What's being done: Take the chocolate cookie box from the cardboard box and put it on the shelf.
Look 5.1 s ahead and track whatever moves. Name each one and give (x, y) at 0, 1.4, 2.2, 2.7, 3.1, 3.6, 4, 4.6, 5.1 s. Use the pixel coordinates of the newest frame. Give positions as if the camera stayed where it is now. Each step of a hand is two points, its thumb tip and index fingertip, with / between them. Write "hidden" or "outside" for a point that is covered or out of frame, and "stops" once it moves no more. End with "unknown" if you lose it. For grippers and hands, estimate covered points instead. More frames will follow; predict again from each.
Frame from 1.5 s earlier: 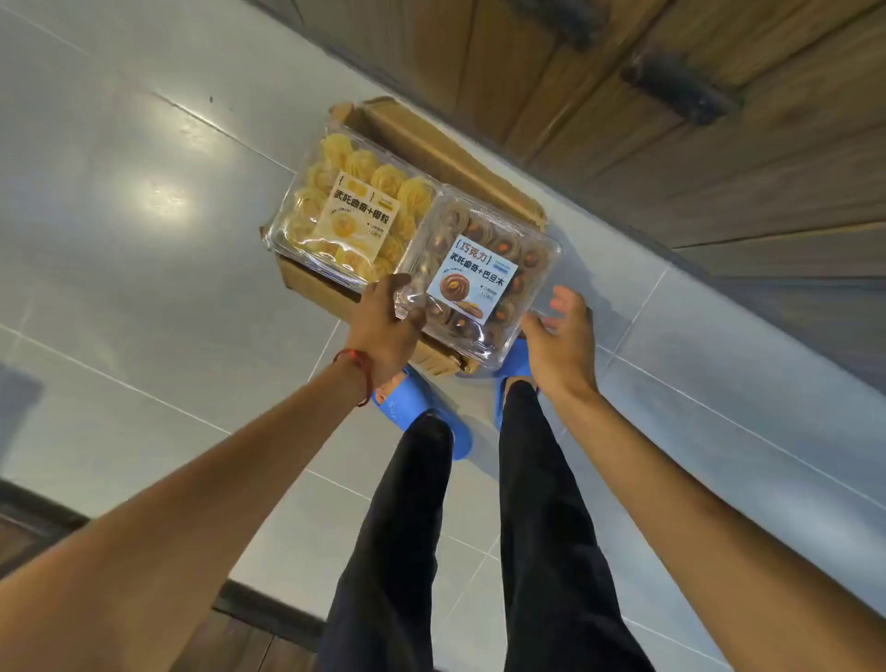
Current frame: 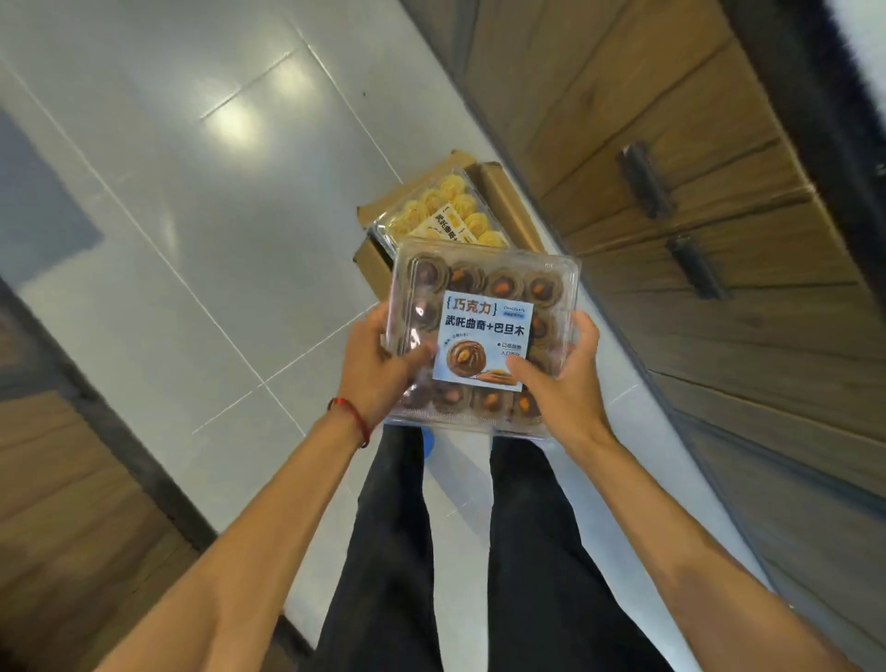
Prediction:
clear box of chocolate cookies with blue label: (482, 337) outside hidden hidden hidden hidden hidden hidden hidden

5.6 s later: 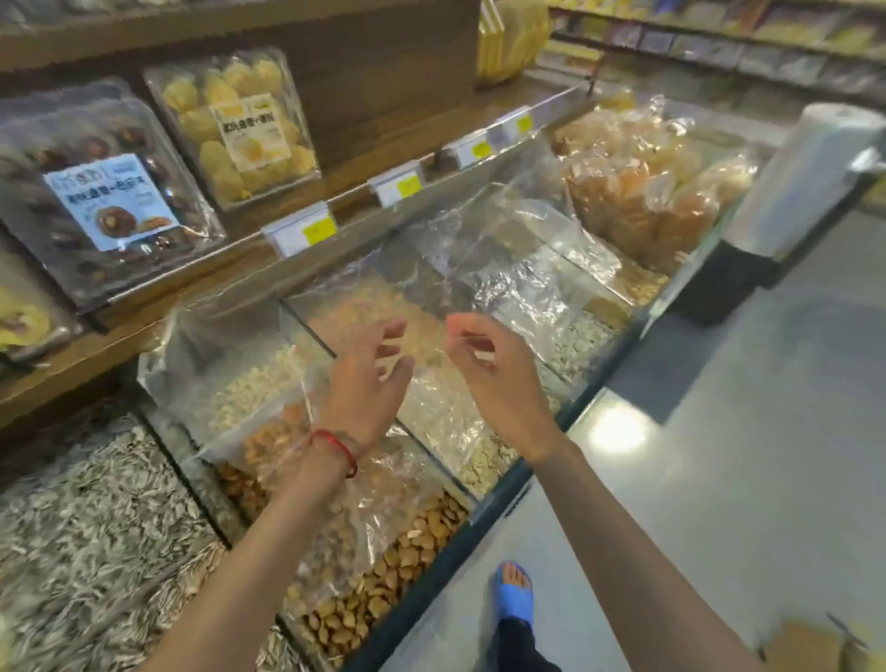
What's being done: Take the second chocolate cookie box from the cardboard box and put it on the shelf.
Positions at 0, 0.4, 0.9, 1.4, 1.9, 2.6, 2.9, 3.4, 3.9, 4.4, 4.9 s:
left hand: (408, 355)/(407, 320) (681, 524)/(699, 488) outside outside outside outside outside outside outside outside outside
right hand: (449, 337)/(442, 324) (769, 573)/(771, 546) outside outside outside outside outside outside outside outside outside

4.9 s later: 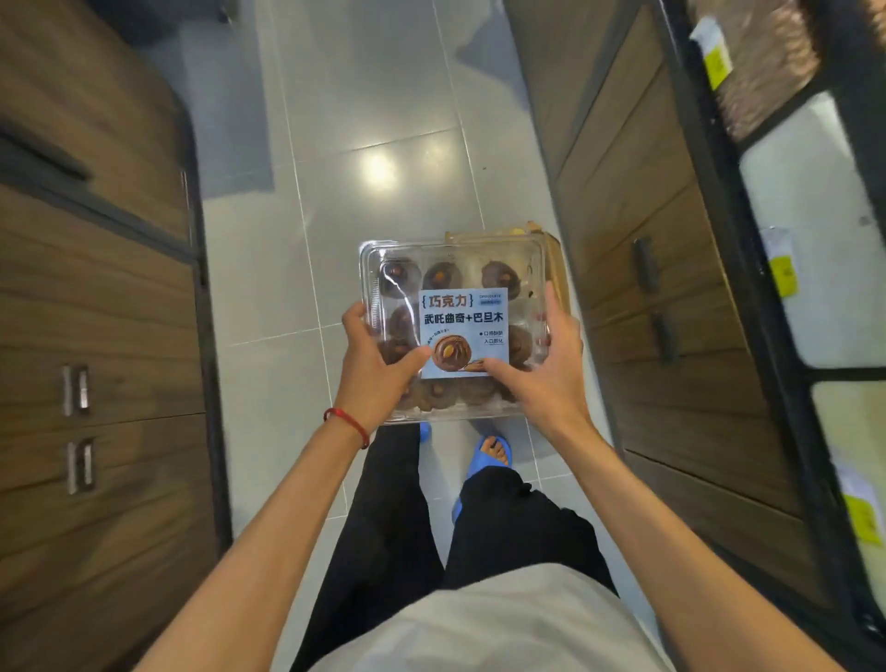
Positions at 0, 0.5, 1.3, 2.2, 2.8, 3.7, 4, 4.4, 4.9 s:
clear box of chocolate cookies with blue label: (457, 328) (287, 578) outside hidden hidden hidden hidden hidden hidden
left hand: (427, 349)/(380, 304) (269, 621)/(172, 587) outside unknown
right hand: (478, 358)/(541, 285) (339, 602)/(362, 467) outside unknown

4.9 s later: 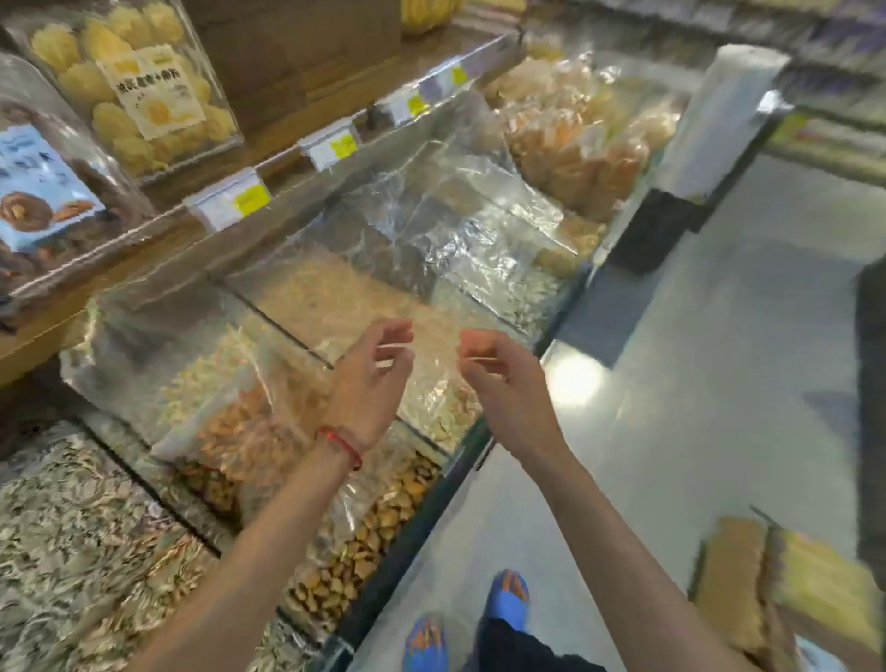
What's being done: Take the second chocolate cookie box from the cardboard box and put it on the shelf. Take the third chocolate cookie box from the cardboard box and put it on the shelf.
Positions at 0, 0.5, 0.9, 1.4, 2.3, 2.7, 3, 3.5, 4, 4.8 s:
clear box of chocolate cookies with blue label: (822, 651) (822, 651) (822, 651) (822, 651) (822, 651) outside outside outside outside outside
left hand: (408, 349)/(413, 323) (783, 584)/(812, 563) outside outside (841, 650)/(848, 657) (817, 667)/(826, 660) outside/(818, 652) (826, 664)/(821, 648) outside/(881, 623) outside
right hand: (464, 359)/(456, 341) outside outside outside outside outside outside outside outside outside

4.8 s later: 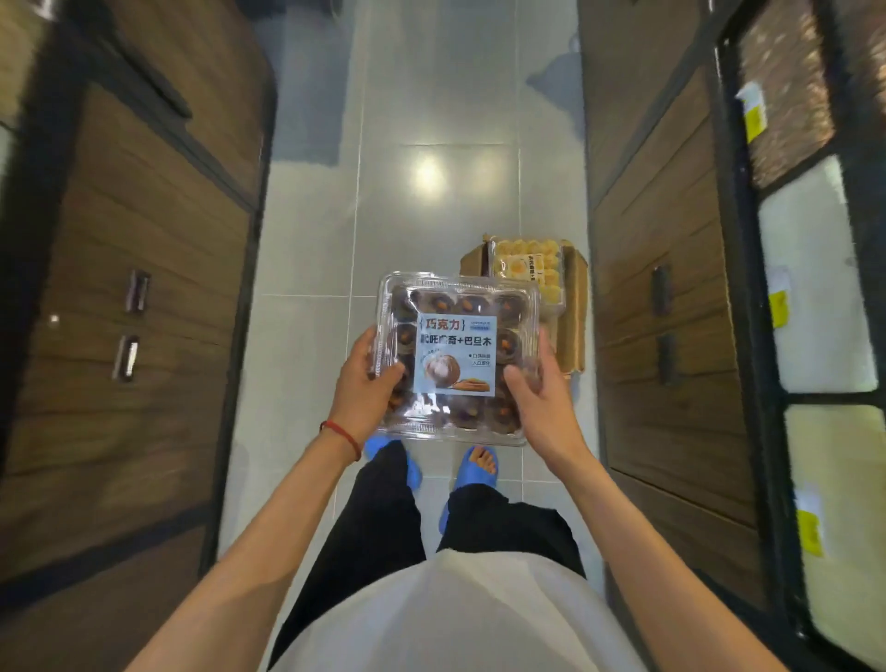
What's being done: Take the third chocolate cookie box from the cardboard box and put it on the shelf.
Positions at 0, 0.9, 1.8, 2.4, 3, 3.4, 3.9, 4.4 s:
clear box of chocolate cookies with blue label: (458, 358) outside outside outside outside outside outside outside
left hand: (396, 368)/(388, 329) outside outside outside unknown
right hand: (509, 367)/(537, 322) outside/(74, 585) outside outside outside outside outside outside

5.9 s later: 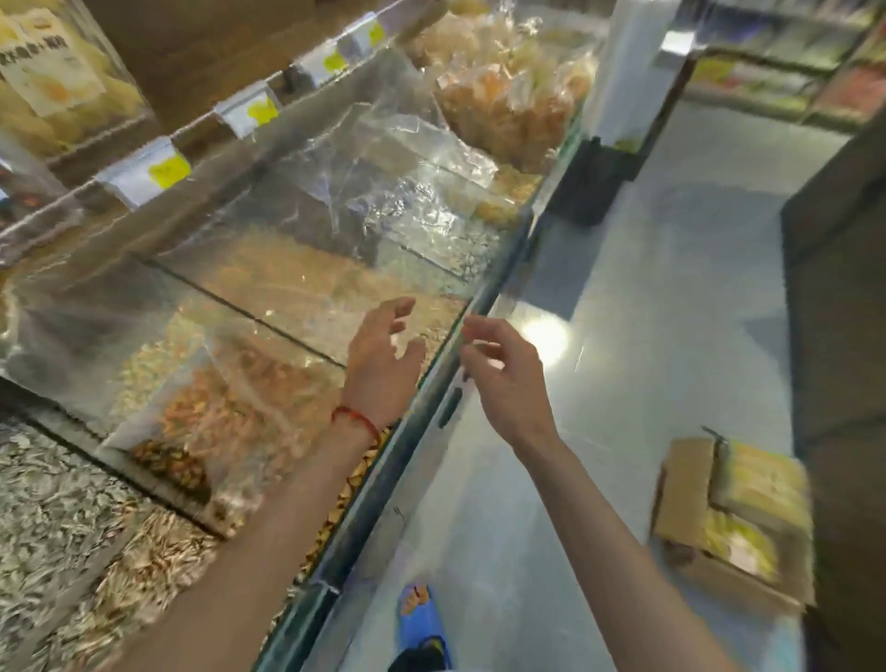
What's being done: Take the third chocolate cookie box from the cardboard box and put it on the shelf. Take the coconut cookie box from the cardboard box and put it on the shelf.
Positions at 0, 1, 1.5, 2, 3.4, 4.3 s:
clear box of yellow coconut cookies: (763, 485) (763, 485) (763, 485) (763, 485) (770, 490) (838, 461)
left hand: (419, 337)/(414, 300) outside outside outside (783, 469)/(777, 463) (838, 441)/(833, 416)
right hand: (466, 346)/(460, 321) outside outside outside (765, 492)/(779, 526) (851, 474)/(884, 505)

